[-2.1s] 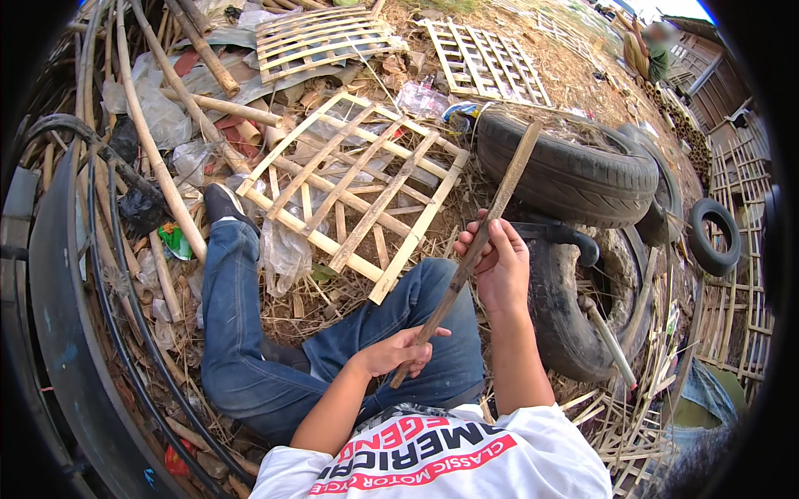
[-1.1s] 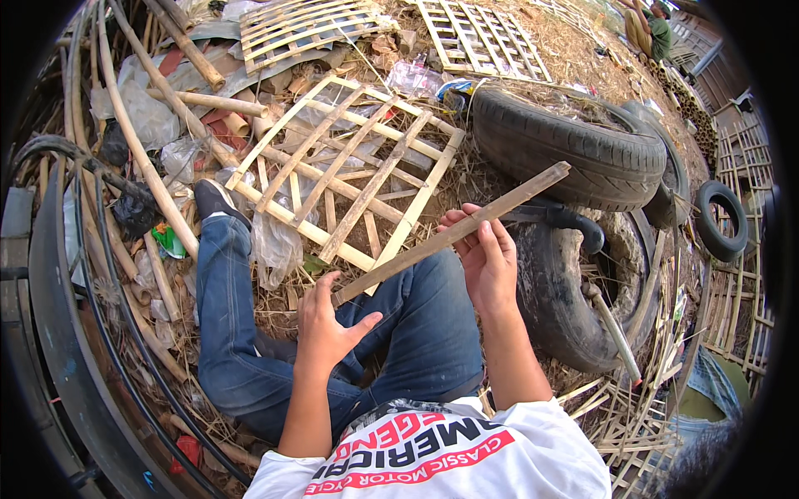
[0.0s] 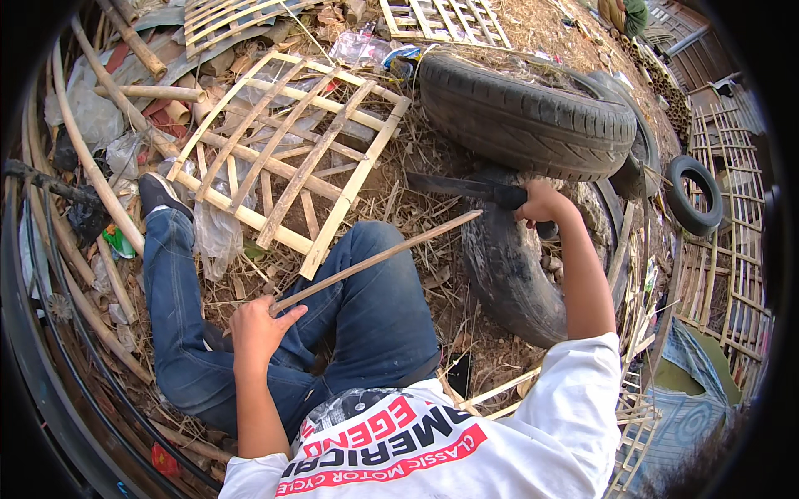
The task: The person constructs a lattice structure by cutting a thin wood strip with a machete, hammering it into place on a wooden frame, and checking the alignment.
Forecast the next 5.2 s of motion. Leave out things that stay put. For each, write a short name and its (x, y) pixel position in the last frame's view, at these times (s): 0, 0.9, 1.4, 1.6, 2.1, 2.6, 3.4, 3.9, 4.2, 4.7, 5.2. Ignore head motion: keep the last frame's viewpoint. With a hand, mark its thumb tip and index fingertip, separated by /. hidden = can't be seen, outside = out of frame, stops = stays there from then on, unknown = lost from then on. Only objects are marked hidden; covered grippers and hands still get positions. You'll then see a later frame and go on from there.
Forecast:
long bamboo strip: (372, 261) (462, 280) (464, 279) (468, 279) (470, 279) (471, 279) (467, 277) (465, 280) (465, 281) (464, 277) (461, 267)
black-handled machete: (484, 191) (552, 298) (535, 284) (532, 284) (533, 281) (536, 281) (531, 279) (535, 284) (532, 287) (534, 284) (530, 274)
left hand: (306, 311)/(268, 322) (419, 312)/(396, 280) (407, 291)/(401, 273) (410, 293)/(401, 280) (415, 293)/(402, 281) (417, 294)/(403, 283) (420, 289)/(403, 279) (415, 287)/(403, 277) (417, 290)/(396, 285) (422, 288)/(396, 282) (421, 287)/(389, 277)
right hand: (519, 219)/(524, 207) (511, 353)/(531, 351) (501, 348)/(521, 347) (501, 344)/(522, 344) (504, 343)/(525, 343) (506, 345)/(527, 345) (510, 342)/(529, 340) (509, 351)/(518, 349) (506, 350)/(514, 346) (508, 351)/(516, 346) (509, 338)/(515, 333)

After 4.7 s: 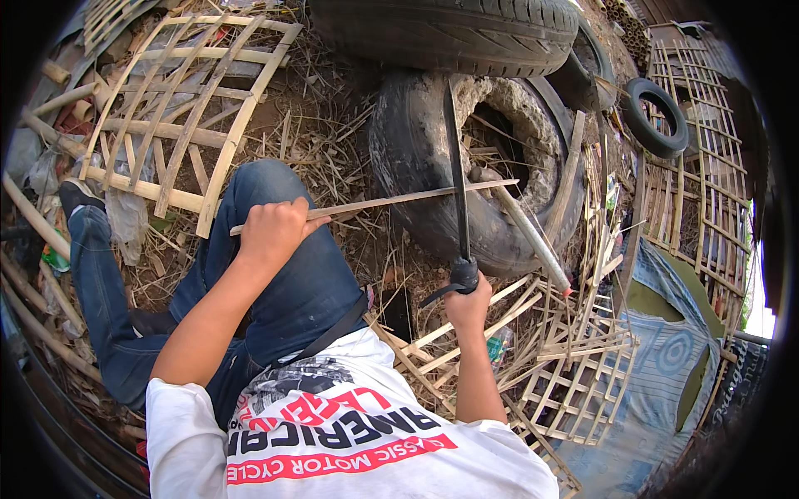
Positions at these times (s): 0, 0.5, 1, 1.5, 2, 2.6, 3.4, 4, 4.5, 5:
long bamboo strip: (372, 202) (367, 189) (368, 187) (369, 187) (376, 204) (372, 174) (337, 127) (341, 114) (355, 130) (357, 165)
black-handled machete: (461, 200) (452, 188) (453, 182) (453, 178) (479, 187) (486, 168) (531, 157) (547, 158) (505, 157) (456, 189)
hammer with pale handle: (531, 233) (531, 233) (531, 233) (531, 233) (531, 233) (521, 194) (496, 128) stops
left hand: (324, 222)/(292, 221) (321, 221)/(284, 216) (320, 214)/(284, 214) (322, 237)/(282, 221) (318, 251)/(272, 233) (298, 267)/(255, 139) unknown
right hand: (446, 284)/(454, 276) (444, 268)/(451, 262) (442, 264)/(452, 255) (443, 263)/(451, 253) (451, 282)/(462, 273) (464, 271)/(473, 260) (469, 268)/(481, 262) (480, 273)/(491, 261) (476, 267)/(482, 263) (448, 279)/(456, 269)

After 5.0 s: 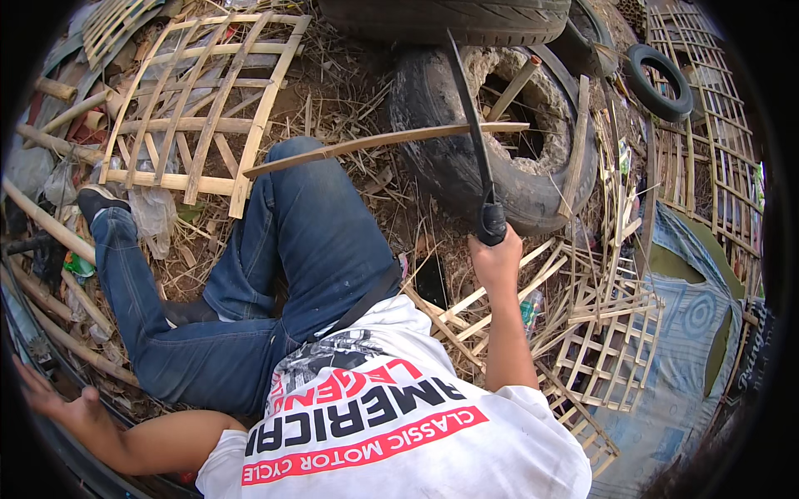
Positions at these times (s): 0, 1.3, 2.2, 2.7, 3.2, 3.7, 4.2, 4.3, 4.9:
long bamboo strip: (381, 140) (336, 151) stops
black-handled machete: (479, 150) (485, 203) (461, 159) (452, 139) (422, 159) (408, 112) (396, 62) (390, 65) (354, 59)
right hand: (481, 236)/(488, 226) (482, 279)/(490, 271) (519, 228)/(531, 194) (493, 220)/(502, 199) (449, 217)/(454, 201) (443, 113)/(444, 85) (470, 50)/(482, 28) (416, 43)/(433, 28) (386, 32)/(401, 39)

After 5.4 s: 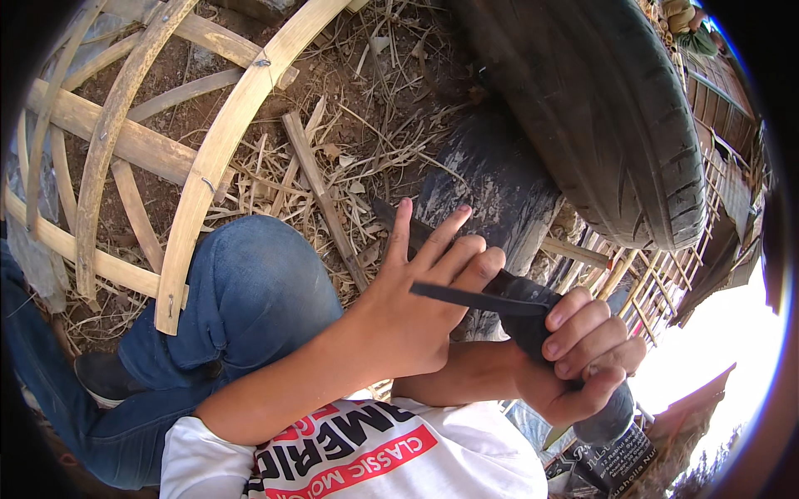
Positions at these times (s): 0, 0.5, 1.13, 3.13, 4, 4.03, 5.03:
black-handled machete: (499, 287) (492, 286) (493, 284) (367, 188) stops
bamboo lattice frame: (137, 106) (137, 106) (137, 106) (137, 106) (137, 106) (137, 106) (82, 41)
left hand: (439, 317)/(491, 259) (438, 320)/(490, 256) (442, 317)/(495, 253) (222, 419)/(180, 369) (207, 412)/(165, 378) (204, 408)/(162, 376) (220, 228)/(179, 217)
right hand: (622, 392)/(597, 374) (606, 359)/(584, 351) (595, 358)/(583, 350) (525, 251)/(524, 242) (533, 248)/(535, 246) (541, 257)/(544, 256) (350, 122)/(346, 131)

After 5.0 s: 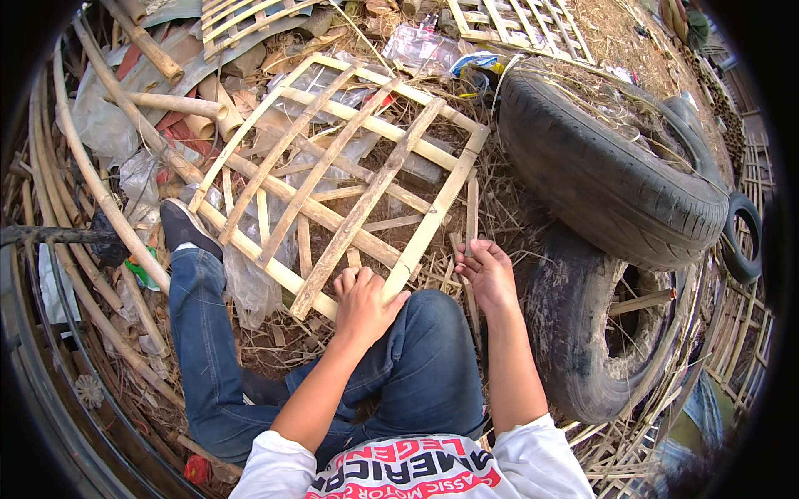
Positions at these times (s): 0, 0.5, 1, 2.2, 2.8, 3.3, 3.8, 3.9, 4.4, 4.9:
long bamboo strip: (468, 289) (468, 289) (468, 289) (468, 289) (468, 289) (468, 289) (468, 289) (468, 292) (487, 326) (504, 387)
bamboo lattice frame: (337, 178) (354, 179) (354, 181) (363, 182) (336, 172) stops
short bamboo piece: (472, 215) (438, 214) (424, 200) (496, 242) (497, 233) stops
left hand: (406, 295)/(381, 288) (396, 328)/(365, 318) (398, 333)/(366, 324) (404, 318)/(365, 308) (384, 292)/(361, 267) (362, 358)/(350, 340) (375, 380)/(368, 366) (371, 384)/(359, 370) (366, 390)/(351, 371) (455, 369)/(435, 337)
right hand: (475, 238)/(473, 244) (445, 242)/(455, 238) (437, 212)/(435, 214) (492, 273)/(497, 269) (491, 315)/(508, 296) (480, 333)/(501, 319) (480, 342)/(493, 330) (471, 346)/(481, 338) (494, 361)/(494, 359) (577, 404)/(576, 393)

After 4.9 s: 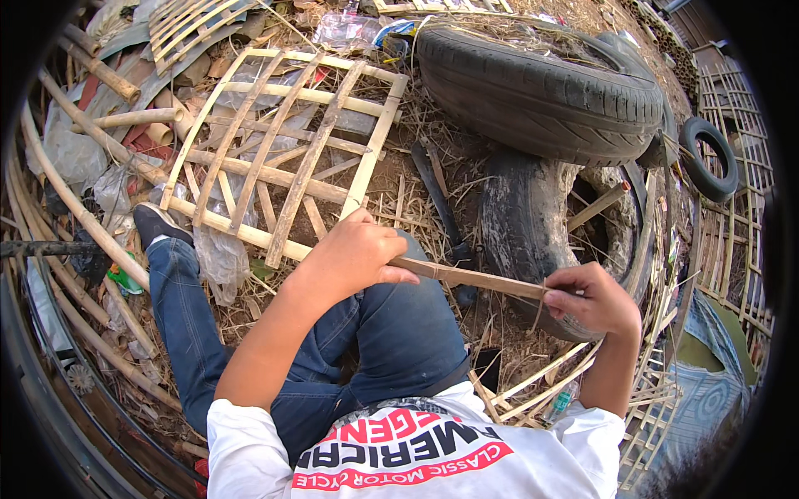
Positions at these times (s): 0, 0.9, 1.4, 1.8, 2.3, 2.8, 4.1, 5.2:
long bamboo strip: (456, 276) (493, 203) (435, 205) (416, 198) (380, 172) stops
bamboo lattice frame: (282, 147) (282, 147) (291, 147) (302, 149) (308, 145) (311, 148) (316, 170) (317, 172)
left hand: (411, 281)/(386, 254) (462, 315)/(437, 307) (377, 201)/(349, 189) (374, 178)/(351, 191) (377, 191)/(353, 203) (379, 195)/(354, 206) (353, 97)/(343, 100) (354, 96)/(343, 99)
right hand: (550, 301)/(546, 290) (464, 239)/(443, 232) (435, 202)/(434, 206) (416, 200)/(414, 199) (379, 174)/(379, 168) (380, 181)/(379, 172) (384, 190)/(384, 177) (382, 191)/(382, 175)

